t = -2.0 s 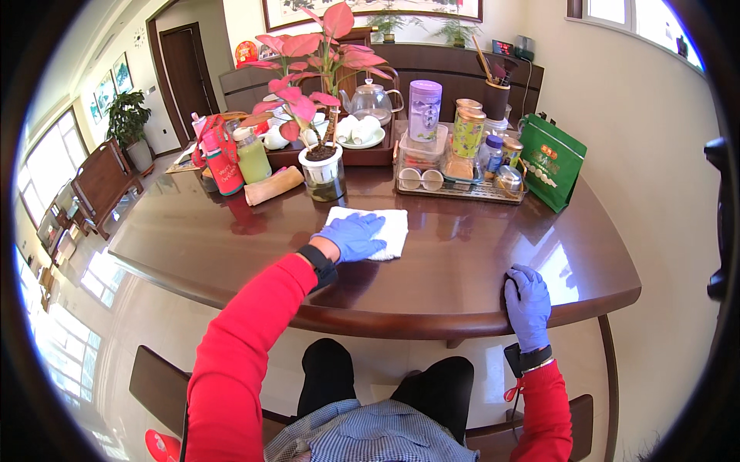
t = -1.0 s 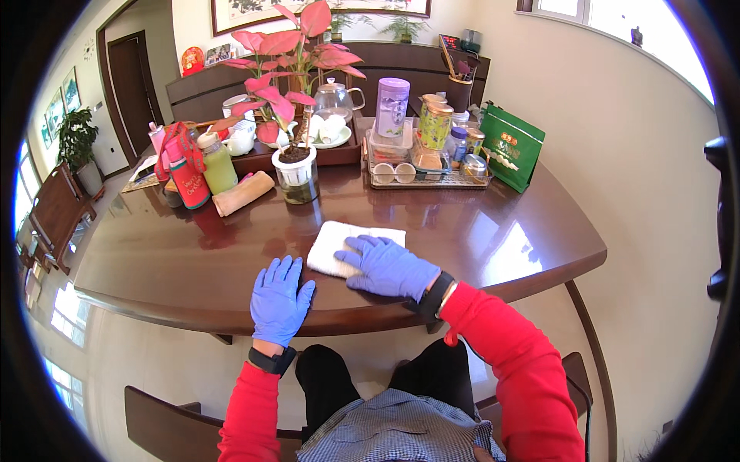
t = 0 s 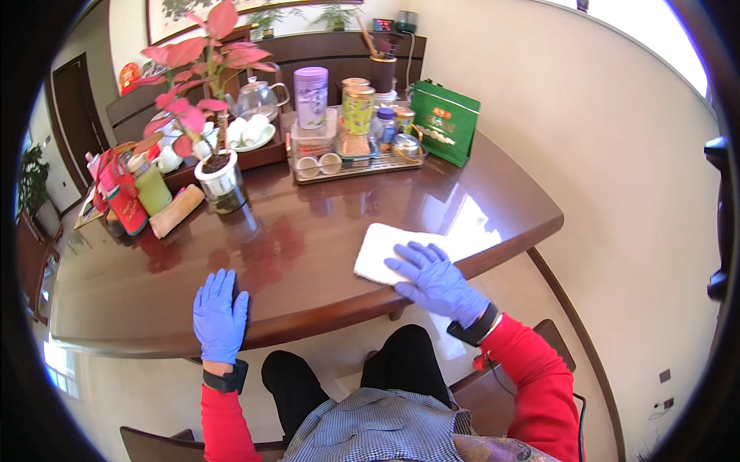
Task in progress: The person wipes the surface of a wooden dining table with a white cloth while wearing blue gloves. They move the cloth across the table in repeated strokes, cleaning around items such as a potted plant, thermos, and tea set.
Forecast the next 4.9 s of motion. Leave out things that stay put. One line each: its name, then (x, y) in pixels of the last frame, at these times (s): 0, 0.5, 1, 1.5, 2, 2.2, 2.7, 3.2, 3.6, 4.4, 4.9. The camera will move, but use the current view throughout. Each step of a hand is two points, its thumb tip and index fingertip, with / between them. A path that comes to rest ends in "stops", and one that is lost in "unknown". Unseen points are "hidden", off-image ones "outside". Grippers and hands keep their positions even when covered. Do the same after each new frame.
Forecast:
folded white cloth: (400, 256) (485, 223) (420, 264) (489, 229) (454, 252) (477, 234) (493, 224) (474, 227) (473, 226) (473, 223) (442, 238)
right hand: (400, 286)/(392, 258) (477, 239)/(476, 224) (417, 289)/(415, 265) (485, 244)/(483, 229) (451, 269)/(451, 250) (471, 251)/(470, 235) (485, 238)/(485, 226) (471, 240)/(468, 225) (470, 241)/(468, 227) (472, 233)/(470, 222) (445, 256)/(440, 241)

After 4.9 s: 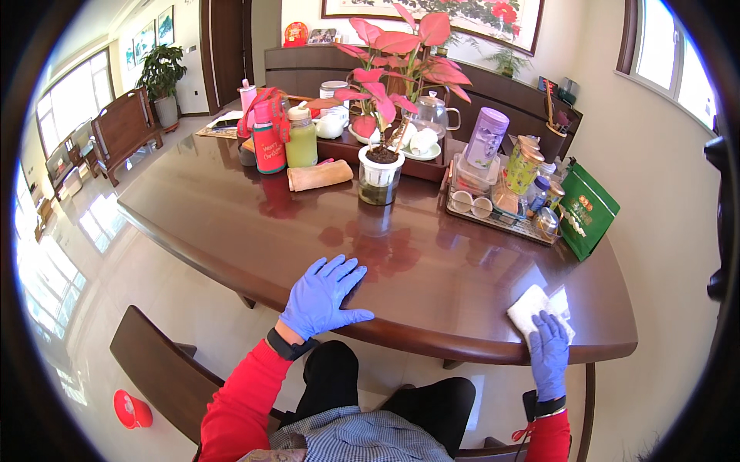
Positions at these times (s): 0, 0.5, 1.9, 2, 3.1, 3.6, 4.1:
folded white cloth: (540, 318) (549, 319) (582, 294) (587, 299) (591, 323) (570, 331) (608, 328)
left hand: (370, 316)/(361, 267) (368, 315)/(360, 267) (359, 314)/(353, 265) (359, 314)/(353, 265) (352, 304)/(347, 261) (361, 295)/(357, 259) unknown
right hand: (535, 335)/(537, 320) (541, 335)/(545, 319) (572, 297)/(576, 287) (575, 300)/(578, 290) (580, 330)/(583, 319) (557, 343)/(564, 327) (599, 332)/(603, 325)

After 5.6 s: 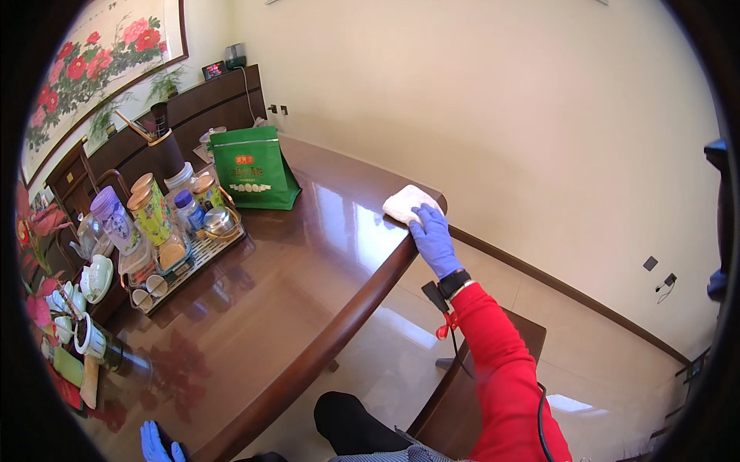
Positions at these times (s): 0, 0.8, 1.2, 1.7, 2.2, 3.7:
folded white cloth: (412, 207) (431, 191) (398, 202) (385, 219) (325, 252) (410, 188)
left hand: (176, 442)/(153, 424) (178, 447)/(155, 427) (183, 446)/(155, 427) (182, 441)/(156, 422) (233, 402)/(201, 382) (231, 405)/(202, 386)
right hand: (411, 222)/(414, 208) (432, 201)/(435, 191) (392, 217)/(388, 204) (383, 238)/(374, 223) (333, 273)/(315, 258) (400, 200)/(399, 187)

